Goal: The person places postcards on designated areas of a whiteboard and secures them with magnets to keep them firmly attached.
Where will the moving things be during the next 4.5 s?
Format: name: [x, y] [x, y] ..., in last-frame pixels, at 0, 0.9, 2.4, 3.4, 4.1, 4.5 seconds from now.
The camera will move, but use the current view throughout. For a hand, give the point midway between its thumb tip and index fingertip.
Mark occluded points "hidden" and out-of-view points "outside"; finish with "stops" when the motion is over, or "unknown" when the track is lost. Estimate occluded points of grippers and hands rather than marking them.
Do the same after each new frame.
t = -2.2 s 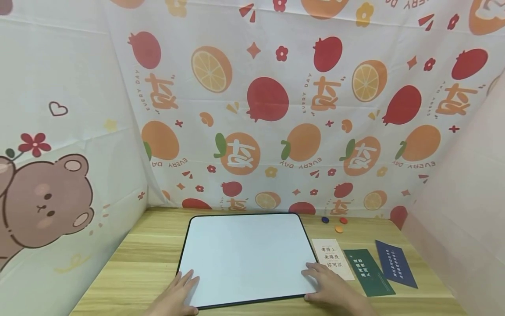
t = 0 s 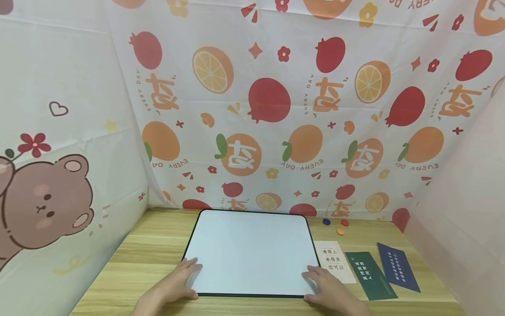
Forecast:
left hand: [186, 284] [187, 279] [182, 269] unknown

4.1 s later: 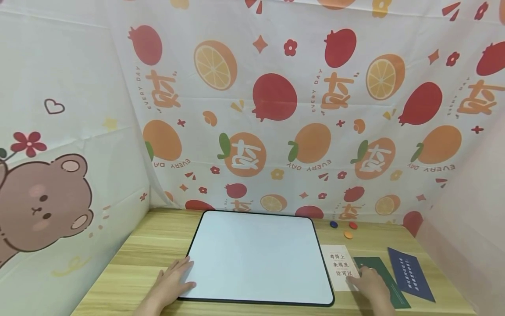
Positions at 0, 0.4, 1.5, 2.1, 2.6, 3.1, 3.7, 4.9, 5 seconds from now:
cream postcard with red writing: [341, 266] [341, 266] [342, 267] [344, 266] [343, 265] [344, 261] [339, 254] [325, 247] [324, 246]
right hand: [343, 279] [341, 283] [345, 283] [349, 276] [352, 272] [353, 266] [348, 263] [331, 256] [329, 256]

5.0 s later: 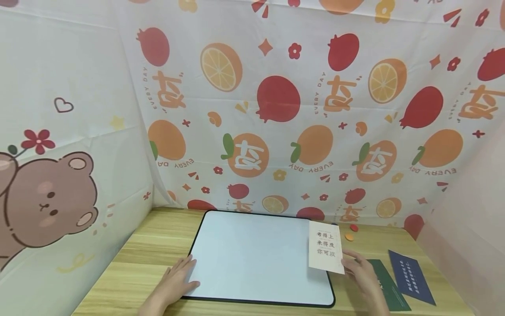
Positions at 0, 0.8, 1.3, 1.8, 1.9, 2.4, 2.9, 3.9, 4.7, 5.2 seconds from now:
cream postcard with red writing: [325, 247] [312, 246] [306, 245] [302, 244] [300, 244] [297, 247] [294, 247] [293, 250] stops
right hand: [330, 256] [318, 254] [311, 252] [306, 252] [304, 252] [300, 253] [297, 253] [296, 257] [295, 259] [294, 260]

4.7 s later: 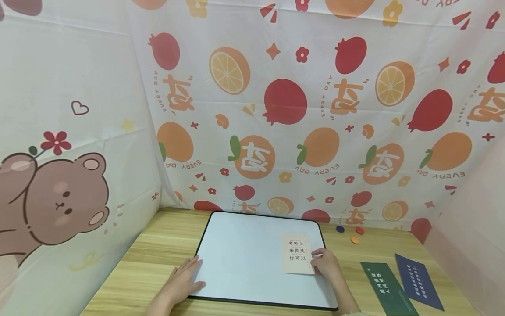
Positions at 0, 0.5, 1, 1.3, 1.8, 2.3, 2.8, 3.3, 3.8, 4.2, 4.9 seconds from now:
right hand: [300, 261] [300, 262] [301, 263] [301, 263] [308, 251] [320, 240] [334, 238] [339, 244] [342, 244] stops

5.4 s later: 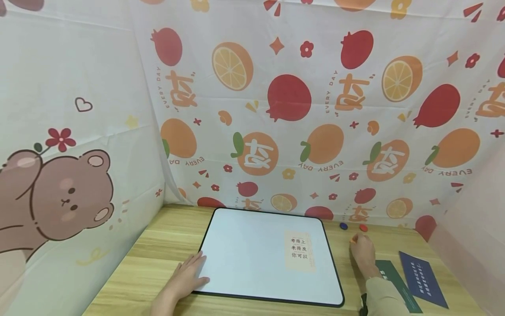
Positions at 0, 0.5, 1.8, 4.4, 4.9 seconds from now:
round orange magnet: [354, 239] [353, 237] [341, 232] [308, 233] [307, 236]
right hand: [343, 244] [339, 242] [326, 235] [295, 236] [294, 240]

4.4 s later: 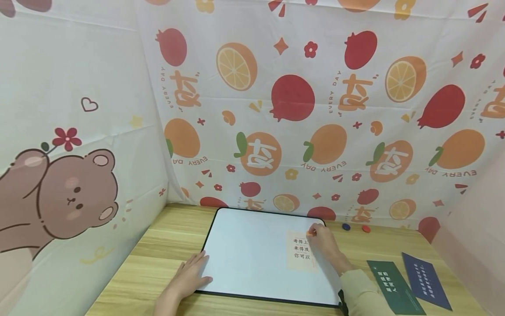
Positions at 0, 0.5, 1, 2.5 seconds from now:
right hand: [297, 237] [296, 240] [296, 240] [350, 237]

